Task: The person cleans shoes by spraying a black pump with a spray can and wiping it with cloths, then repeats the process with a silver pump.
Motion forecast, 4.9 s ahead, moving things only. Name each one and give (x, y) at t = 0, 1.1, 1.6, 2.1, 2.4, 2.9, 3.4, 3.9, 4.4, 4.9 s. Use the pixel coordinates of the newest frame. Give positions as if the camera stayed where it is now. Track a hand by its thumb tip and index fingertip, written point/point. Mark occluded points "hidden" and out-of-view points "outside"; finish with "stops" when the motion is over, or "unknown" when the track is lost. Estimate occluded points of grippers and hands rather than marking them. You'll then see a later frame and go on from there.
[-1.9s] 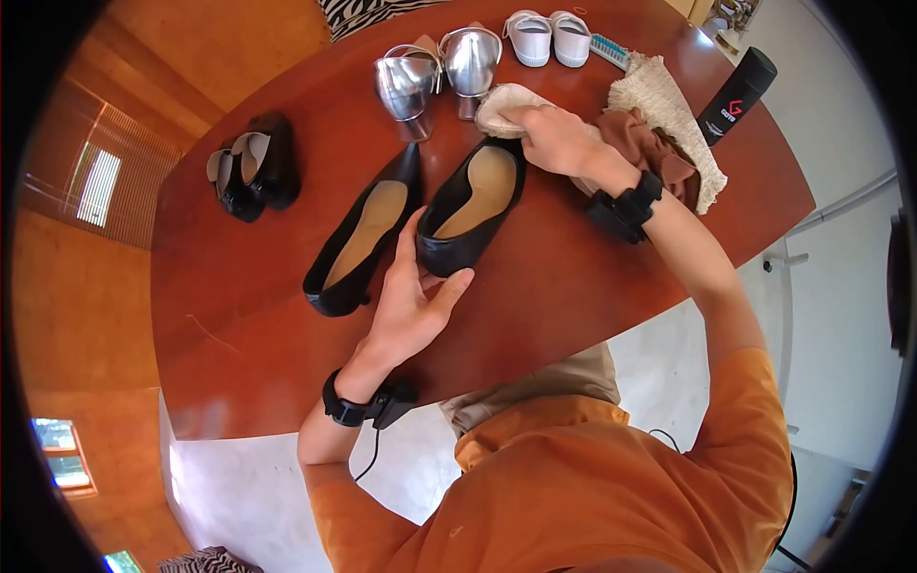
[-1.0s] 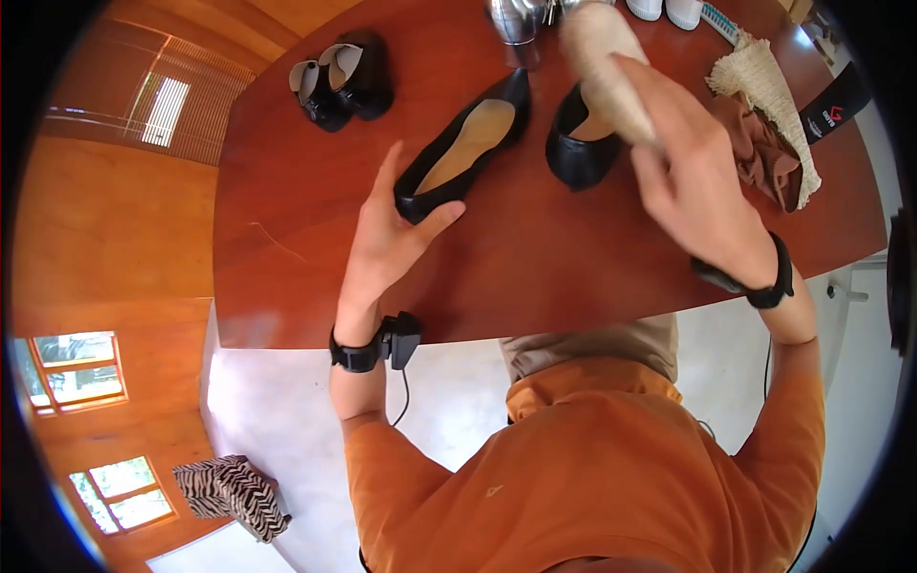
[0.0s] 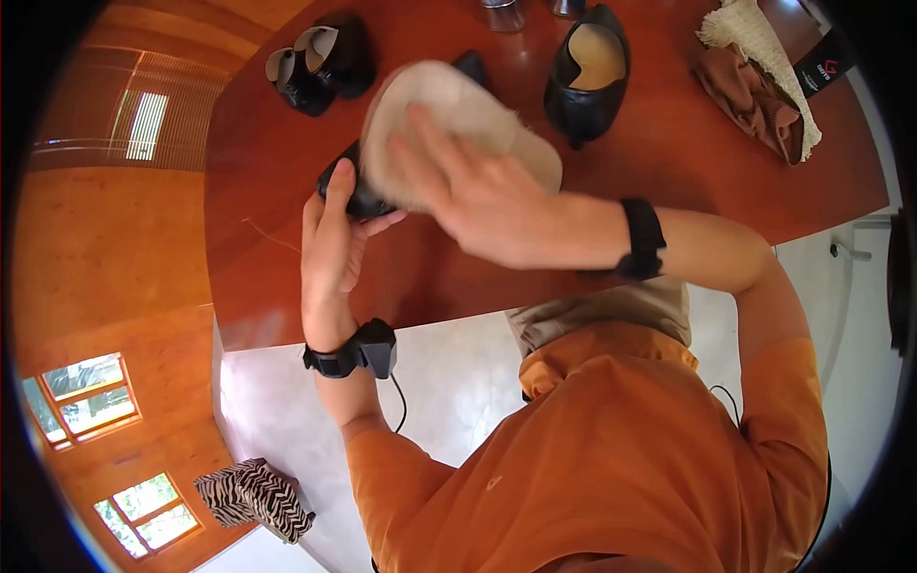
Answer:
black kitten-heel pump: (587, 76) (587, 76) (587, 76) (587, 76) (587, 76) (587, 76) (587, 76) (612, 29) (629, 11) (635, 37)
black kitten-heel pump: (354, 182) (418, 146) (398, 108) (376, 67) (362, 43) (400, 77) (396, 100) (435, 121) (468, 95) (453, 112)
beige polishing mitt: (451, 136) (444, 58) (485, 59) (531, 63) outside (486, 32) (512, 79) (553, 136) (553, 136) (589, 94)
left hand: (339, 157)/(375, 160) (405, 186)/(291, 94) unknown
right hand: (457, 191)/(412, 132) (486, 78)/(416, 65) unknown

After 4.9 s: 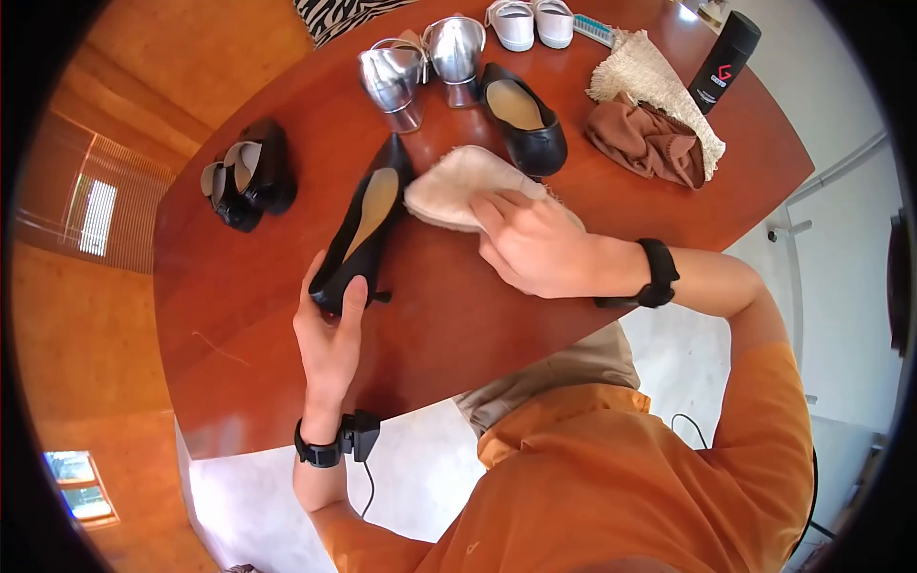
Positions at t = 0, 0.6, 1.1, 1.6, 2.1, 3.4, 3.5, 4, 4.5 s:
black kitten-heel pump: (521, 119) (521, 119) (511, 107) (492, 144) (525, 151) (509, 147) (508, 135) (487, 100) (479, 121)
beige polishing mitt: (477, 193) (547, 226) (547, 226) (547, 226) (547, 226) (547, 226) (547, 226) (547, 226) (544, 199)
brown cloth: (646, 140) (622, 130) (585, 140) (576, 110) (585, 89) (540, 93) (559, 68) (567, 107) (588, 142)
left hand: (365, 281)/(324, 249) (369, 272)/(304, 236) (558, 157)/(512, 119) (454, 160)/(491, 149) (509, 260)/(480, 157) (520, 171)/(490, 128) (498, 144)/(482, 125) (465, 117)/(464, 116) (455, 162)/(432, 140)
right hand: (492, 251)/(477, 209) (623, 162)/(610, 111) (617, 155)/(597, 109) (585, 126)/(564, 89) (596, 76)/(572, 47) (587, 126)/(536, 99) (600, 104)/(554, 68) (584, 156)/(557, 123) (553, 273)/(538, 244)

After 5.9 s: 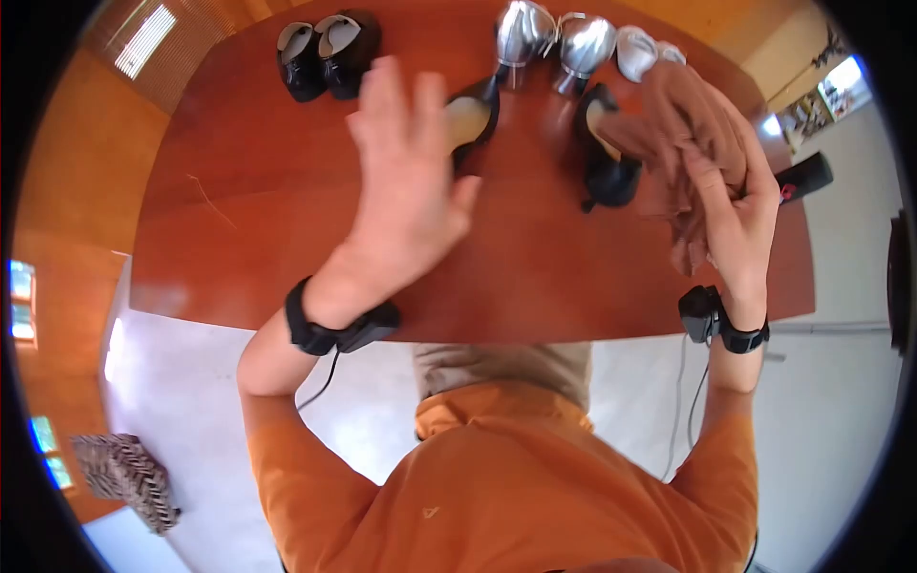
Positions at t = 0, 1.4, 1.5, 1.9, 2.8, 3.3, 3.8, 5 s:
black kitten-heel pump: (471, 119) (432, 194) (429, 211) (435, 203) (413, 165) (460, 150) (485, 123) (439, 132)
brown cloth: (679, 155) (450, 120) (435, 154) (420, 163) (477, 127) (470, 128) (434, 175) (460, 183)
left hand: (469, 179)/(436, 84) (397, 248)/(415, 135) (407, 244)/(393, 110) (414, 237)/(387, 113) (379, 219)/(368, 165) (448, 197)/(439, 151) (384, 118)/(424, 137) (333, 145)/(384, 155)
right hand: (689, 154)/(689, 99) (490, 143)/(450, 99) (488, 166)/(436, 125) (451, 239)/(407, 198) (482, 170)/(478, 116) (485, 175)/(493, 115) (460, 224)/(447, 152) (494, 230)/(478, 157)

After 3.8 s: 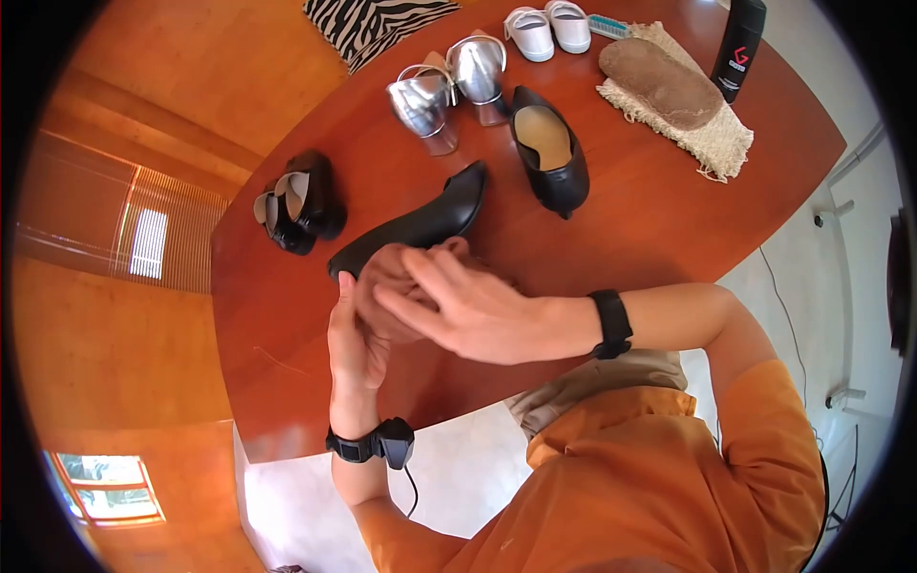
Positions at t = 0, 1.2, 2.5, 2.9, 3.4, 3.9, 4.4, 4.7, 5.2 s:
black kitten-heel pump: (411, 228) (398, 241) (420, 228) (419, 222) (415, 224) (413, 226) (411, 227) (393, 235) (402, 181)
brown cloth: (401, 289) (437, 273) (492, 261) (509, 272) stops
cream fringed cloth: (702, 135) (702, 135) (702, 135) (703, 101) (670, 57) (649, 129) (629, 130) (630, 122) (372, 270)
left hand: (341, 271)/(383, 259) (332, 293)/(374, 279) (396, 298)/(372, 268) (415, 289)/(372, 255) (412, 282)/(377, 253) (411, 281)/(377, 252) (408, 281)/(376, 252) (359, 272)/(367, 261) (318, 287)/(355, 259)
right hand: (446, 311)/(390, 277) (482, 297)/(428, 253) (500, 287)/(466, 247) (645, 119)/(652, 122) outside (630, 74)/(634, 79) (604, 142)/(637, 84) (628, 142)/(627, 91) (449, 294)/(367, 301)

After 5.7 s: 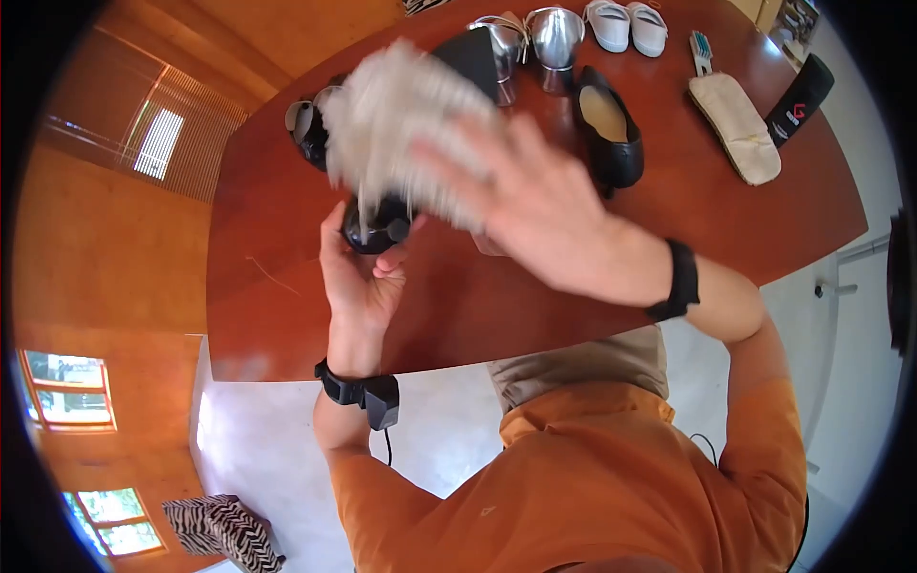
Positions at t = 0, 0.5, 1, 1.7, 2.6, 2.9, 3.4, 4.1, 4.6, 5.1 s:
black kitten-heel pump: (608, 130) (608, 130) (608, 130) (593, 117) (512, 138) (525, 148) (589, 141) (480, 187) (457, 182) (459, 174)
black kitten-heel pump: (408, 165) (399, 185) (417, 161) (413, 156) stops
brown cloth: (489, 241) (489, 241) (489, 241) (489, 241) (489, 241) (489, 241) (489, 241) (489, 241) (591, 181) (631, 129)
cream fringed cloth: (404, 132) (482, 59) (670, 114) (741, 118) (725, 40) (743, 35) (766, 86) (687, 104) (698, 88) (698, 88)
left hand: (336, 204)/(377, 196) (329, 201)/(378, 191) (414, 206)/(378, 178) (613, 125)/(587, 110) (454, 123)/(505, 121) (472, 133)/(516, 111) (554, 220)/(527, 111) (463, 251)/(432, 177) (445, 242)/(404, 191) (464, 239)/(416, 181)
right hand: (512, 184)/(435, 127) (520, 176)/(456, 86) (681, 111)/(639, 17) (734, 140)/(726, 54) (657, 172)/(643, 73) (666, 179)/(663, 69) (687, 124)/(700, 37) (657, 137)/(648, 87) (634, 183)/(633, 169) (663, 143)/(663, 133)

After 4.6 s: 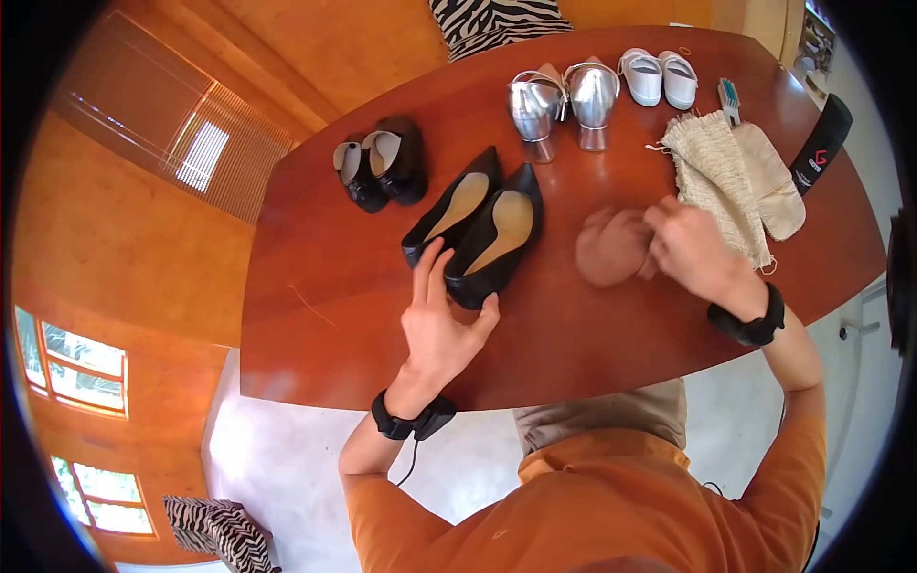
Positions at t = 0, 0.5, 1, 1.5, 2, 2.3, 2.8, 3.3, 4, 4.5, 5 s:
black kitten-heel pump: (497, 238) (501, 229) (476, 217) (464, 126) (469, 132) stops
black kitten-heel pump: (453, 208) (453, 209) (440, 200) (428, 127) (431, 135) stops
brown cloth: (619, 246) (657, 194) (661, 197) (654, 195) (665, 191) (665, 191) (668, 169) (676, 196) stops
silver ankle-strap pump: (534, 109) (534, 109) (534, 109) (534, 109) (531, 104) (531, 98) (533, 101) (532, 146) (537, 194) (523, 185) (525, 172)
black spray can: (820, 146) (820, 146) (820, 146) (820, 146) (820, 146) (820, 146) (820, 146) (820, 146) (821, 144) (825, 149) (841, 147)
left hand: (483, 296)/(449, 247) (501, 294)/(459, 237) (472, 257)/(436, 232) (477, 145)/(430, 141) (544, 139)/(493, 95) (550, 118)/(493, 95) (552, 125)/(500, 103) (552, 172)/(503, 143) (544, 235)/(495, 195) (536, 224)/(487, 191) (539, 213)/(490, 174)
right hand: (660, 244)/(660, 231) (690, 202)/(690, 192) (689, 204)/(693, 198) (678, 209)/(683, 196) (664, 208)/(664, 170) (703, 190)/(702, 154) (677, 214)/(668, 192) (756, 163)/(768, 121) (806, 126)/(840, 132) (811, 131)/(832, 140) (783, 73)/(835, 70)

